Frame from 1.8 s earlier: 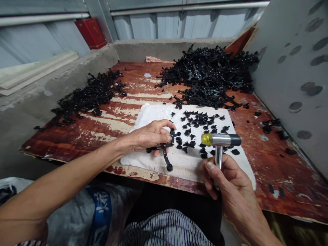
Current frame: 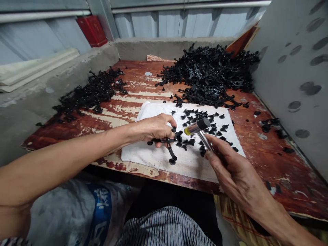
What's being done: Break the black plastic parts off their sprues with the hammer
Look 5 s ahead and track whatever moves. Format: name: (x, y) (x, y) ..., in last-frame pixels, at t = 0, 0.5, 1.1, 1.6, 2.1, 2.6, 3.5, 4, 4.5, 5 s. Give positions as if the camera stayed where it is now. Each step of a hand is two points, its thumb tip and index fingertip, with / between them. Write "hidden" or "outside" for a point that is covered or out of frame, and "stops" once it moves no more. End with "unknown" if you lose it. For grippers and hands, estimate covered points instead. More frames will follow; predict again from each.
hammer with yellow and black tips: (206, 142) (212, 144) (210, 144) (196, 133) (192, 135) (210, 128) (254, 134) (260, 136) (262, 139) (270, 141)
left hand: (173, 139)/(178, 128) (174, 138)/(178, 127) (174, 139)/(178, 128) (171, 139)/(177, 129) (171, 140)/(176, 129) (171, 140)/(174, 130) (154, 88)/(156, 83) (174, 89)/(176, 89) (170, 107)/(182, 107) (174, 104)/(180, 107)
right hand: (207, 152)/(201, 136) (211, 154)/(206, 139) (209, 154)/(203, 139) (207, 150)/(193, 126) (208, 148)/(192, 126) (211, 148)/(198, 122) (256, 136)/(249, 128) (260, 140)/(247, 138) (255, 143)/(250, 141) (264, 145)/(256, 144)

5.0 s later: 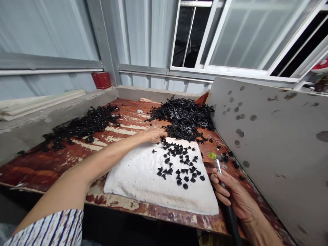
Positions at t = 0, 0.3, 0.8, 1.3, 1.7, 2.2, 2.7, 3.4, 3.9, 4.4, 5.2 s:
hammer with yellow and black tips: (219, 170) (223, 173) (224, 173) (224, 175) (223, 175) (221, 174) (220, 173) (220, 174) (220, 174) (220, 174) (183, 182)
black branched plastic sprue: hidden hidden (163, 135) (154, 166) (154, 172) (150, 169) (159, 163) (143, 187) stops
left hand: (158, 138)/(163, 141) (161, 138)/(165, 139) (167, 135)/(169, 130) (165, 160)/(162, 162) (165, 167)/(164, 172) (161, 165)/(160, 170) (169, 159)/(163, 160) (155, 180)/(148, 185) (156, 179)/(148, 185) (155, 180)/(148, 186) (150, 178)/(146, 184)
right hand: (215, 173)/(214, 172) (218, 173)/(217, 173) (221, 174)/(220, 176) (220, 175)/(220, 177) (219, 176)/(219, 178) (218, 176)/(216, 175) (216, 175)/(217, 175) (215, 176)/(216, 176) (215, 176)/(217, 178) (215, 176)/(215, 176) (188, 194)/(181, 173)

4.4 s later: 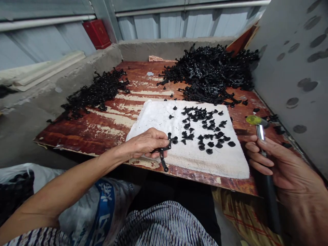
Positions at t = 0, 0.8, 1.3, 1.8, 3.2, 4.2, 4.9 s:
hammer with yellow and black tips: (261, 138) (210, 146) (190, 136) hidden (214, 137) (222, 145) (214, 141)
black branched plastic sprue: (162, 150) (160, 149) (160, 149) (160, 149) (172, 131) (175, 128) (175, 126)
left hand: (173, 144)/(167, 149) (167, 143)/(164, 148) (167, 142)/(164, 147) (167, 144)/(164, 149) (177, 129)/(172, 130) (178, 127)/(174, 126) (178, 127)/(175, 124)
right hand: (254, 141)/(250, 141) (216, 158)/(207, 137) (205, 158)/(188, 132) unknown

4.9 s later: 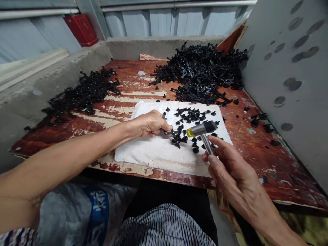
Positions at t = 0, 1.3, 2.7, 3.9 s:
hammer with yellow and black tips: (208, 145) (213, 126) (202, 142) (206, 151)
black branched plastic sprue: (168, 130) (168, 131) (169, 156) (165, 154)
left hand: (171, 130)/(167, 127) (170, 130)/(166, 126) (174, 152)/(169, 155) (172, 149)/(167, 153)
right hand: (208, 155)/(201, 141) (213, 145)/(201, 118) (216, 157)/(199, 135) (214, 166)/(205, 142)

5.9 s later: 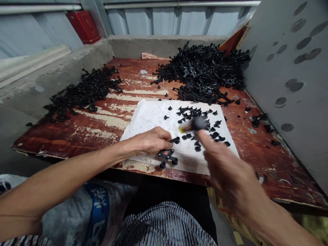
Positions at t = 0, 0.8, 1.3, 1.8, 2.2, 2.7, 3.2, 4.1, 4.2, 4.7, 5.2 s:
hammer with yellow and black tips: (201, 137) (192, 141) (202, 147) (218, 150) (214, 151) (214, 151) (214, 151) (211, 147) (210, 142) (214, 131) (200, 136)
black branched plastic sprue: (168, 152) (176, 164) (175, 155) (178, 145) (178, 145) (178, 145) (177, 144) stops
left hand: (172, 147)/(168, 151) (182, 157)/(175, 161) (184, 146)/(179, 153) (183, 140)/(177, 146) (182, 140)/(177, 147) (183, 140)/(175, 148) (182, 140)/(176, 147) (181, 142)/(173, 146) stops
right hand: (209, 163)/(199, 133) (187, 147)/(189, 151) (195, 154)/(195, 160) (210, 154)/(200, 155) (209, 156)/(198, 155) (208, 155)/(198, 153) (208, 156)/(197, 153) (212, 155)/(201, 146) (215, 152)/(204, 132) (220, 149)/(206, 123) (216, 153)/(198, 129)

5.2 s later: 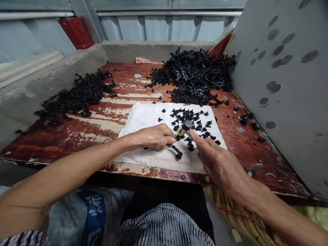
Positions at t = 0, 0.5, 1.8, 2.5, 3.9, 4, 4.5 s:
hammer with yellow and black tips: (191, 137) (192, 139) (240, 133) (243, 134) (226, 152) (216, 152) (221, 149)
black branched plastic sprue: hidden hidden hidden (172, 95) (190, 155) (189, 156) (166, 144)
left hand: (174, 144)/(166, 148) (175, 146)/(168, 150) (185, 89)/(181, 86) (176, 92)/(174, 92) (191, 150)/(185, 157) (191, 151)/(183, 159) (176, 134)/(172, 137)
right hand: (206, 152)/(189, 131) (204, 152)/(191, 134) (238, 133)/(232, 130) (240, 136)/(237, 134) (209, 156)/(211, 159) (202, 157)/(204, 161) (213, 154)/(209, 154)

